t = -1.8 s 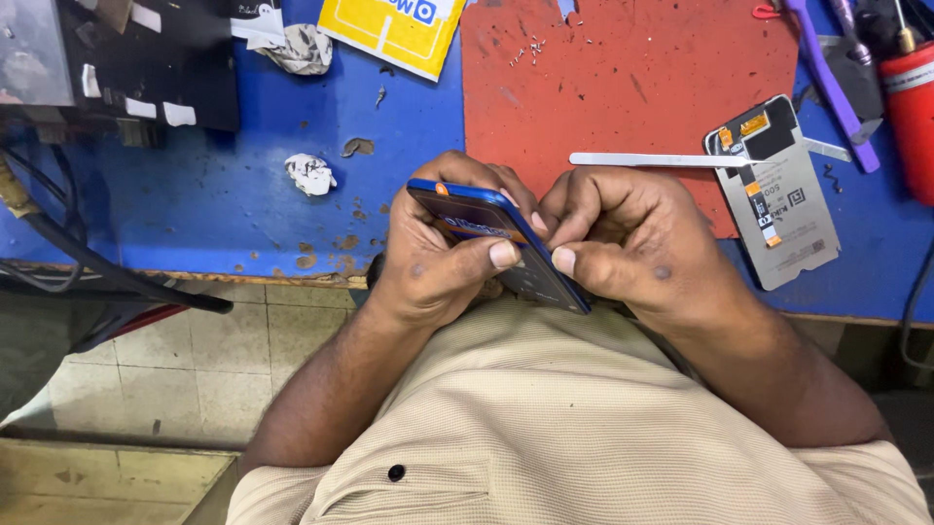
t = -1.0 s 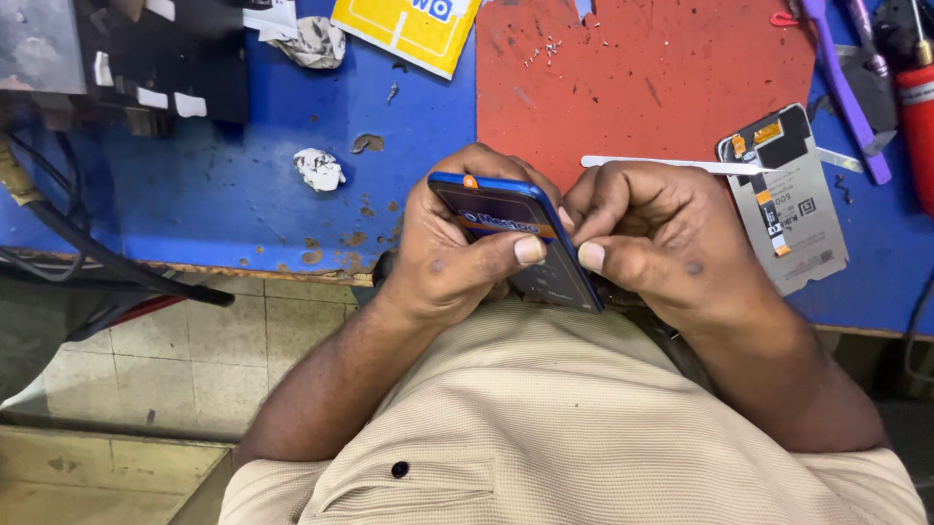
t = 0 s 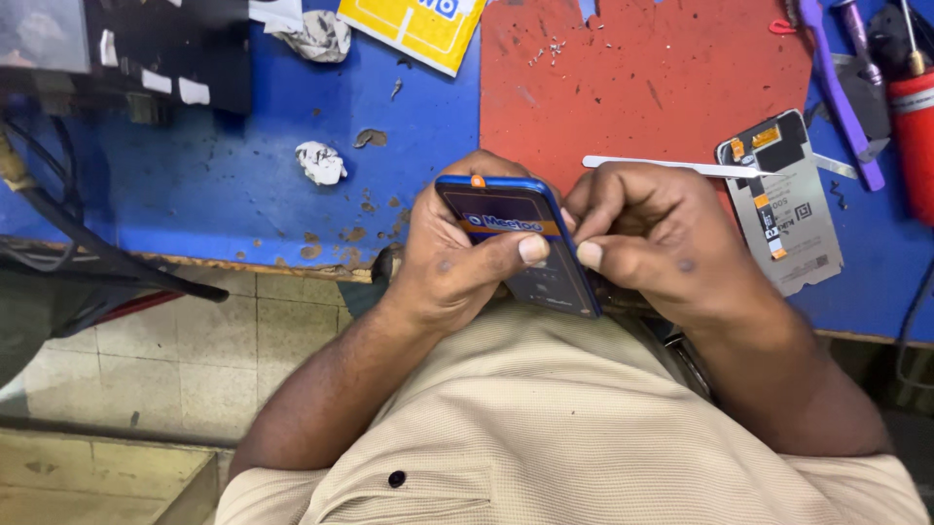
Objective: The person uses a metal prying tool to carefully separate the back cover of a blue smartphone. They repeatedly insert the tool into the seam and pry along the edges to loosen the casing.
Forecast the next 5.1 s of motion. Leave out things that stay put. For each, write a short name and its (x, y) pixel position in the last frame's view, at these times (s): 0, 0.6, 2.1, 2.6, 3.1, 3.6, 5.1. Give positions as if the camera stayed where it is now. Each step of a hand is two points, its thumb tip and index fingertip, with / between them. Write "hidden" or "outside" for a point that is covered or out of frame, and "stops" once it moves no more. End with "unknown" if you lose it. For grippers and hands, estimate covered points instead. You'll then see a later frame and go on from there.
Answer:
blue smartphone: (520, 245) (520, 250) (548, 220) (563, 209) (569, 207) (562, 213) (572, 253)
left hand: (535, 243)/(527, 201) (536, 246)/(524, 213) (535, 241)/(508, 195) (534, 216)/(524, 191) (535, 216)/(522, 191) (539, 221)/(525, 199) (526, 273)/(538, 228)
right hand: (589, 247)/(594, 245) (586, 249)/(592, 248) (622, 229)/(617, 204) (671, 212)/(673, 144) (671, 212)/(677, 165) (637, 223)/(668, 190) (639, 255)/(661, 232)

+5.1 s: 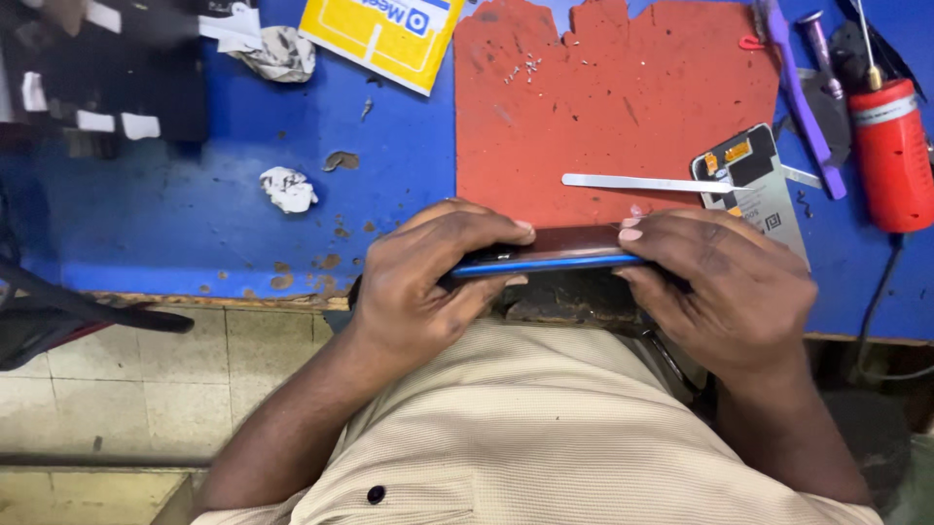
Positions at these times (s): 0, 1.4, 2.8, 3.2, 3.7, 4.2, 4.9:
blue smartphone: (552, 255) (545, 240) (564, 228) stops
metal tweezers (prying tool): (657, 184) (657, 184) (852, 167) (735, 286) (676, 334) (670, 335) (661, 338)
left hand: (505, 276)/(516, 231) (522, 247)/(538, 186) (526, 240)/(514, 181) (525, 243)/(507, 189) stops
right hand: (620, 254)/(642, 232) (567, 243)/(580, 245) (802, 171)/(835, 136) (641, 277)/(689, 259) (585, 303)/(613, 283) (582, 292)/(607, 281) (565, 313)/(595, 283)

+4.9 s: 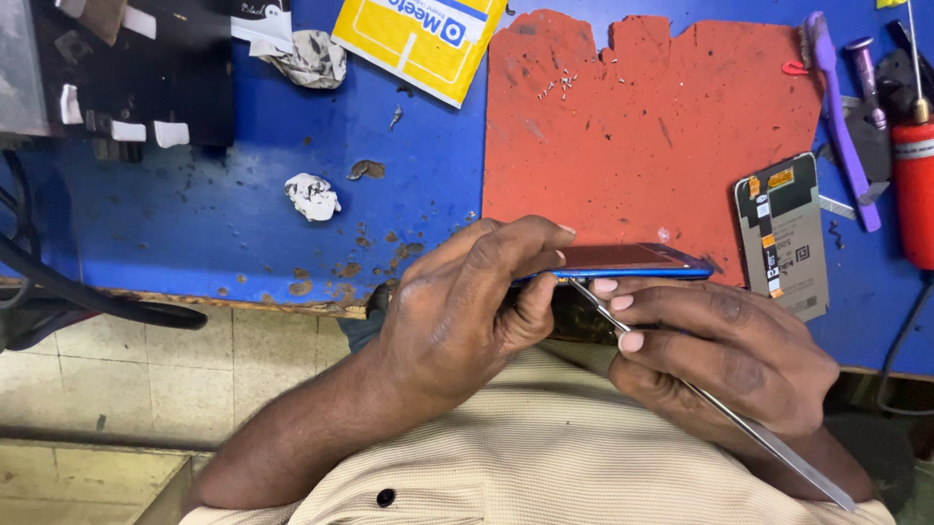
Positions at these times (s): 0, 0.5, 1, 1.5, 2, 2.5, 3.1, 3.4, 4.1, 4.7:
metal tweezers (prying tool): (700, 392) (703, 392) (727, 368) (735, 351) (738, 352) (734, 357) (736, 362) stops
left hand: (566, 277)/(553, 227) (568, 278)/(553, 227) (569, 282)/(555, 227) (570, 283)/(555, 227) (569, 281)/(557, 229) (570, 283)/(559, 236) (566, 283)/(547, 261) (566, 282)/(547, 261) (553, 304)/(572, 264) (553, 306)/(577, 264)
right hand: (596, 351)/(634, 329) (601, 347)/(636, 330) (628, 318)/(660, 308) (632, 312)/(660, 299) (637, 312)/(660, 303) (632, 315)/(653, 307) (629, 314)/(659, 306) (638, 307)/(670, 304) (635, 305)/(662, 302) (632, 307)/(658, 303)

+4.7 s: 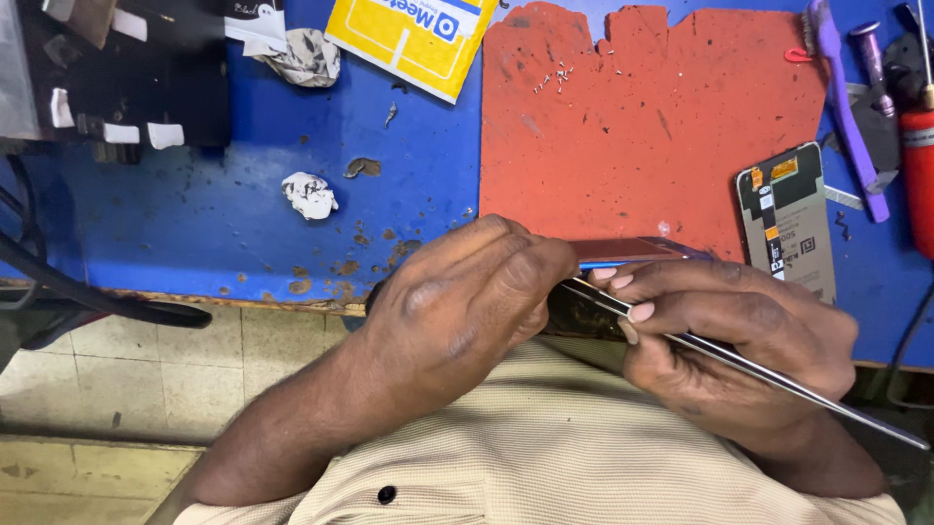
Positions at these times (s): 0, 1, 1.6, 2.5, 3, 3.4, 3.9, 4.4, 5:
metal tweezers (prying tool): (734, 360) (732, 360) (738, 361) (714, 367) (716, 367) (714, 367) (713, 364) (708, 367) (717, 366)
left hand: (546, 301)/(568, 257) (538, 297)/(557, 269) (541, 294)/(556, 266) (557, 284)/(544, 259) (555, 287)/(548, 255) (551, 287)/(548, 258) (541, 296)/(567, 261) (539, 291)/(564, 256) (542, 287)/(562, 260)
right hand: (627, 302)/(652, 297) (623, 303)/(654, 297) (629, 304)/(660, 301) (614, 312)/(647, 306) (614, 308)/(644, 307) (610, 309)/(645, 309) (615, 311)/(644, 304) (622, 307)/(642, 310) (628, 307)/(651, 311)

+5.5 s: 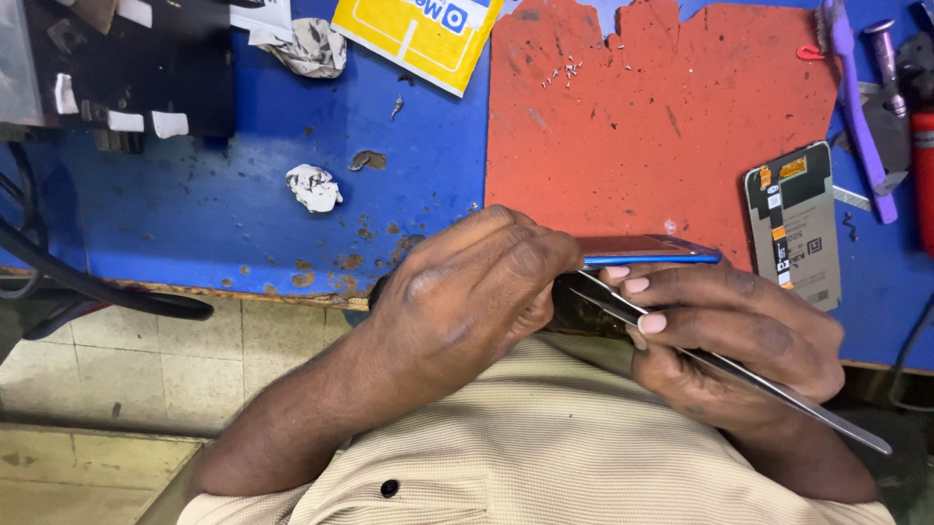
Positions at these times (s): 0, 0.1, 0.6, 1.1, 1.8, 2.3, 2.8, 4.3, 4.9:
metal tweezers (prying tool): (724, 365) (729, 365) (768, 353) (689, 361) (639, 353) (803, 346) (777, 301) (766, 289) (760, 285)
left hand: (548, 281)/(569, 251) (549, 282)/(570, 252) (555, 278)/(578, 243) (570, 271)/(563, 239) (565, 269)/(558, 244) (566, 262)/(555, 245) (563, 256)/(563, 245) (572, 269)/(569, 241) (525, 304)/(569, 213)
right hand: (632, 301)/(658, 309) (635, 303)/(663, 310) (664, 314)/(711, 310) (609, 329)/(643, 334) (591, 329)/(604, 347) (722, 322)/(746, 290) (693, 300)/(758, 263) (700, 258)/(775, 258) (694, 264)/(757, 266)

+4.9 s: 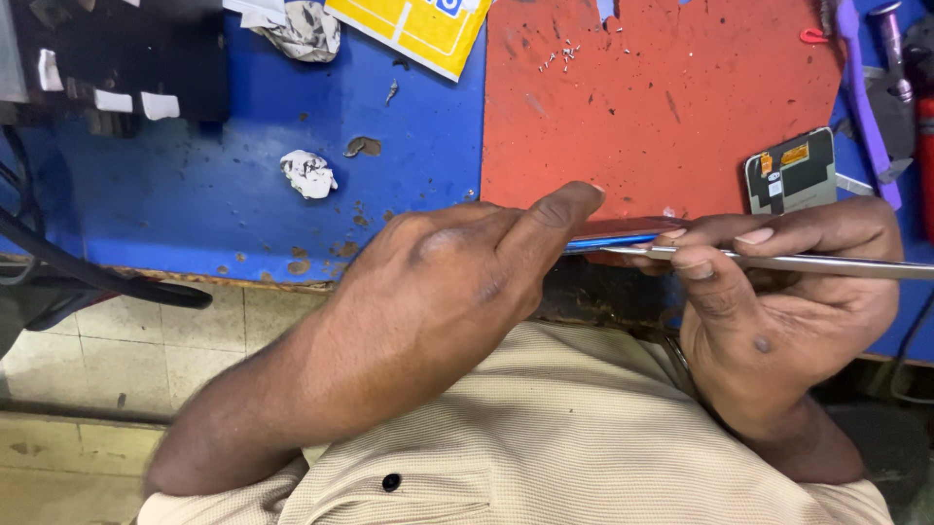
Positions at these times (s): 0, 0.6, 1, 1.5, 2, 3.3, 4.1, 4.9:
blue smartphone: (607, 236) (606, 234) (609, 232) (607, 230) (606, 230) (605, 231) (607, 230) (636, 231)
metal tweezers (prying tool): (766, 262) (767, 267) (766, 269) (753, 273) (751, 272) (751, 277) (746, 281) (755, 294)
left hand: (527, 284)/(572, 189) (533, 271)/(584, 183) (538, 264)/(595, 183) (548, 263)/(577, 195) (552, 263)/(574, 200) (553, 266)/(583, 194) (559, 267)/(580, 203) (566, 269)/(618, 187)
right hand: (699, 242)/(763, 243) (696, 241)/(759, 232) (693, 242)/(756, 239) (673, 243)/(735, 245) (667, 245)/(731, 240) (670, 260)/(730, 245) (664, 277)/(724, 254) (662, 291)/(719, 257)

